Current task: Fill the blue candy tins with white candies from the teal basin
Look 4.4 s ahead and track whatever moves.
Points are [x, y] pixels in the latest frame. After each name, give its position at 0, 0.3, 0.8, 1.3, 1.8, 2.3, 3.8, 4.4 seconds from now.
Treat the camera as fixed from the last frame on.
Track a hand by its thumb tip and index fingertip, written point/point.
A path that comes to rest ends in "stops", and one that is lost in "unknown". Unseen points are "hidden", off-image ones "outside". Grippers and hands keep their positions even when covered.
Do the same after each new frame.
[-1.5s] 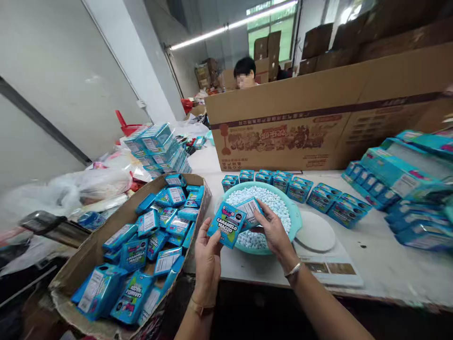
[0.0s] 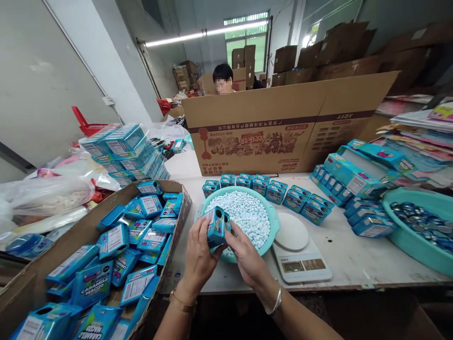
pair of blue candy tins: [217, 227] [196, 222] [191, 226] [226, 220] [228, 216] stops
left hand: [222, 239]/[208, 218] [206, 229]/[187, 217] [183, 223]/[185, 218] [219, 230]/[224, 213] [229, 224]/[221, 203] [230, 221]/[217, 202] [231, 223]/[219, 203] [230, 225]/[216, 206]
right hand: [224, 229]/[221, 217] [230, 237]/[224, 219] [225, 232]/[219, 230] [243, 201]/[242, 197] [232, 192]/[233, 196] [229, 187]/[232, 188] [226, 187]/[228, 193] [227, 190]/[223, 196]

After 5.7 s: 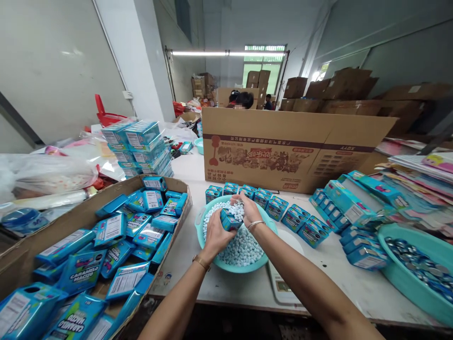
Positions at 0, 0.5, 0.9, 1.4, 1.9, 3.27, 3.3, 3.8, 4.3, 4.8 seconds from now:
pair of blue candy tins: [230, 220] [231, 221] [231, 219] [229, 223] [217, 239] [232, 218] [234, 219] [226, 227] [222, 235] [226, 214]
left hand: [232, 229]/[223, 208] [231, 231]/[224, 210] [232, 231]/[224, 210] [234, 232]/[223, 213] [225, 253]/[212, 225] [234, 231]/[227, 210] [234, 232]/[227, 210] [232, 239]/[222, 215] [228, 249]/[215, 222] [219, 226]/[229, 208]
right hand: [239, 189]/[234, 198] [235, 192]/[233, 201] [236, 194]/[234, 202] [233, 192]/[226, 203] [249, 206]/[243, 210] [235, 197]/[235, 202] [234, 197]/[234, 202] [236, 202]/[231, 202] [250, 212]/[242, 213] [253, 210]/[248, 212]

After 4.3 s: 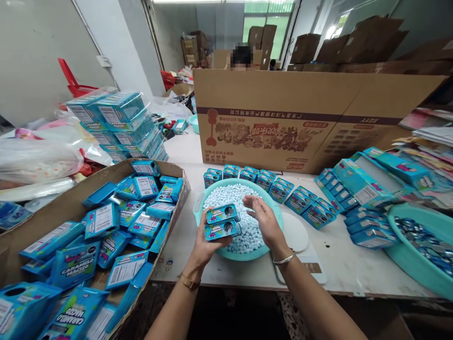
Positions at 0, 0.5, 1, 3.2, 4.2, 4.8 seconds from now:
pair of blue candy tins: [222, 222] [226, 198] [223, 200] [337, 236] stops
pair of blue candy tins: hidden hidden hidden hidden [141, 234] [242, 236]
left hand: [230, 239]/[214, 209] [219, 214]/[229, 193] [235, 216]/[223, 191] [128, 234]/[153, 209] [143, 257]/[141, 216] [219, 258]/[228, 248]
right hand: [254, 199]/[245, 199] [257, 196]/[251, 197] [259, 192]/[242, 194] unknown

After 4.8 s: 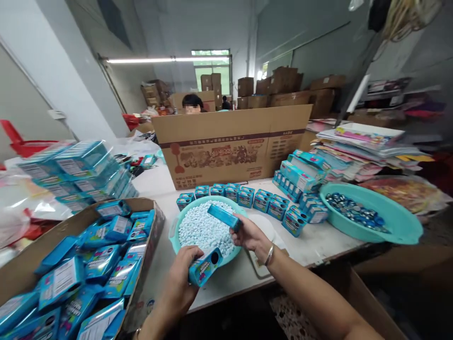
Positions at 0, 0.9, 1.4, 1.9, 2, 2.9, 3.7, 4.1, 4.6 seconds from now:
pair of blue candy tins: [214, 243] [212, 230] [203, 229] [203, 227] [207, 224] [203, 220] [203, 219] [206, 228] hidden
left hand: [196, 268]/[202, 256] [210, 238]/[201, 213] [209, 240]/[194, 226] [195, 235]/[199, 222] [200, 232]/[203, 220] [205, 230]/[194, 213] [207, 228]/[195, 212] [199, 236]/[200, 223] unknown
right hand: [232, 213]/[232, 224] [201, 230]/[205, 211] [214, 219]/[206, 213] [216, 211]/[218, 207] [214, 209]/[215, 209] [201, 191]/[203, 200] [204, 193]/[204, 199] [213, 207]/[216, 213] [201, 191]/[203, 195]

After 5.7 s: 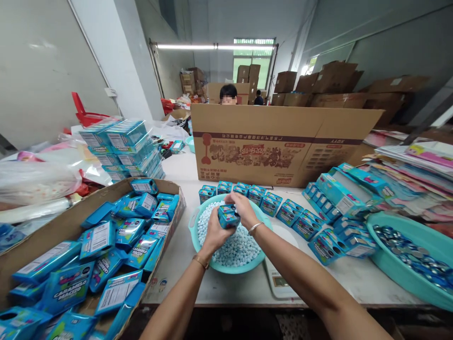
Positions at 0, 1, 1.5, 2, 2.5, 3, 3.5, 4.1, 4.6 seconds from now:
pair of blue candy tins: [228, 216] [208, 224] [219, 216] [219, 218] [220, 220] [223, 221] [214, 236] [226, 226] [224, 223]
left hand: [232, 227]/[223, 208] [221, 253]/[209, 223] [226, 238]/[216, 214] unknown
right hand: [231, 188]/[229, 198] [232, 230]/[230, 231] [241, 195]/[240, 200] [223, 203]/[223, 208] [245, 210]/[227, 207] [225, 258]/[230, 212] [231, 237]/[230, 220] [242, 194]/[241, 197] [236, 204]/[234, 205]

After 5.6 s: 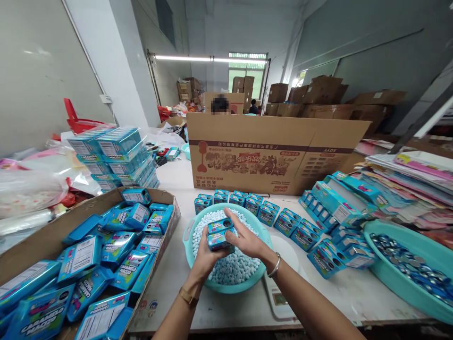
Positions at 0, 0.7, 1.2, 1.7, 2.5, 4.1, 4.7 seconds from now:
pair of blue candy tins: [221, 233] [261, 191] [258, 195] [256, 200] [282, 200] stops
pair of blue candy tins: hidden hidden hidden hidden outside [252, 259] [230, 239]
left hand: [231, 249]/[218, 225] [211, 242]/[188, 216] [109, 267]/[82, 254] [136, 248]/[126, 238] outside [247, 253]/[243, 241] [245, 255]/[231, 231]
right hand: [223, 234]/[223, 208] [265, 199]/[265, 183] unknown

